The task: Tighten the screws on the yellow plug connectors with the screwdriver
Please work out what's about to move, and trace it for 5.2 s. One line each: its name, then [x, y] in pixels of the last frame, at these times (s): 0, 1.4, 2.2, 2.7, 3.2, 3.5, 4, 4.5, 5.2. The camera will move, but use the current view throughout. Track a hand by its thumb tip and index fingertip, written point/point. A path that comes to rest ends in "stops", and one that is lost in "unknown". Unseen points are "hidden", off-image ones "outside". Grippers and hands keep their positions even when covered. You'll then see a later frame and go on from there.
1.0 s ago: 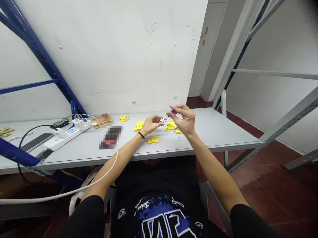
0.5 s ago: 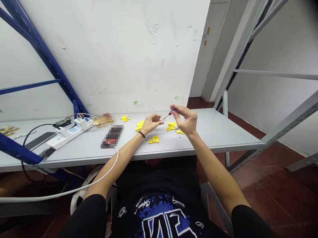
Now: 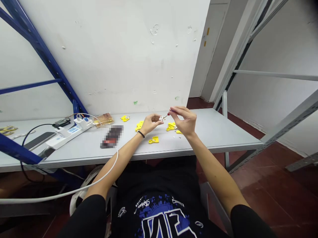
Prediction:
red-handled screwdriver: [169, 114] [170, 115] [169, 115] [169, 115] [169, 114] [167, 115] [170, 121] stops
right hand: [171, 113]/[170, 109] [168, 116]/[167, 110] [169, 115]/[169, 112] [170, 115]/[168, 111] [169, 115]/[170, 109] [168, 116]/[167, 109] [168, 117]/[167, 120] [171, 121]/[170, 124] [168, 124]/[168, 123]

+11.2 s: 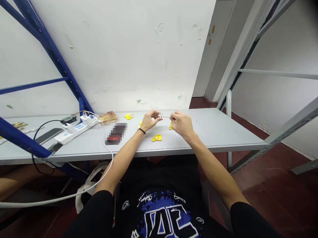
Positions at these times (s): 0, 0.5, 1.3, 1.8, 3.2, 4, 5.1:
red-handled screwdriver: [169, 118] [170, 118] [171, 120] [170, 121] [178, 117] [176, 117] [177, 113]
left hand: [164, 119]/[161, 114] [164, 119]/[161, 115] [164, 121]/[162, 116] [162, 121]/[162, 117] [168, 118]/[167, 112] stops
right hand: [173, 119]/[170, 121] [175, 120]/[172, 122] [174, 120]/[172, 123] [174, 122]/[171, 125] [177, 117]/[180, 119] [175, 118]/[178, 120] [179, 114]/[180, 114]

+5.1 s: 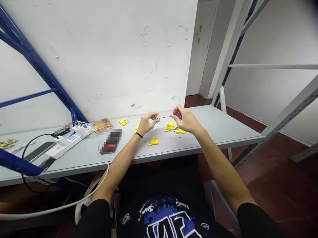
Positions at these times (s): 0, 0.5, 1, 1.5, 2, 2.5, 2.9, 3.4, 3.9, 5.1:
red-handled screwdriver: [171, 116] [171, 114] [170, 115] [171, 115] [172, 114] [172, 114] [172, 115] [173, 114] [179, 124] [185, 118]
white plug insert with metal prongs: [157, 117] [158, 117] [156, 116] [156, 116] [157, 116] [157, 116] [158, 117] [158, 117] [162, 123] [170, 131]
left hand: [161, 120]/[159, 115] [161, 120]/[159, 115] [160, 119]/[158, 114] [160, 120]/[158, 114] [159, 119]/[158, 113] [160, 120]/[159, 114] [160, 120]/[159, 115] [160, 120]/[159, 115] [165, 126]/[163, 121] [171, 133]/[172, 129]
right hand: [173, 116]/[174, 116] [174, 112]/[173, 113] [174, 113]/[171, 112] [175, 115]/[171, 112] [175, 113]/[172, 115] [176, 112]/[173, 116] [175, 113]/[172, 117] [176, 113]/[173, 116] [182, 121]/[181, 125] [188, 115]/[187, 120]

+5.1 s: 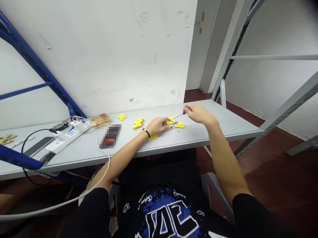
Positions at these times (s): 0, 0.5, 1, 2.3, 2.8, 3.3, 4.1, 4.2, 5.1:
red-handled screwdriver: [184, 113] [189, 107] [194, 104] [197, 106] [171, 116] [160, 122] [152, 127] [152, 128] [149, 128]
left hand: [169, 128]/[171, 124] [174, 130]/[176, 133] [179, 135]/[179, 137] [121, 135]/[117, 127] [120, 134]/[112, 126] [127, 132]/[121, 121] [152, 142]/[153, 138] stops
right hand: [187, 110]/[185, 114] [194, 103]/[191, 109] [197, 101]/[194, 107] [202, 104]/[199, 107] [171, 113]/[173, 117] [158, 115]/[162, 117] [150, 122]/[152, 124] [150, 122]/[152, 125] [147, 126]/[144, 119]

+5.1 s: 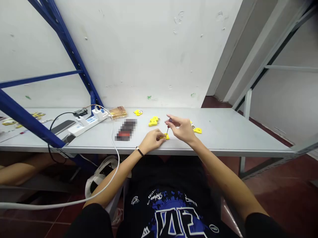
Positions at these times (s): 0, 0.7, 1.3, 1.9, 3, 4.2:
left hand: [166, 140]/[166, 139] [166, 139]/[166, 138] [161, 136]/[163, 136] [162, 137]/[163, 135] [162, 137]/[164, 135] [163, 137]/[163, 132]

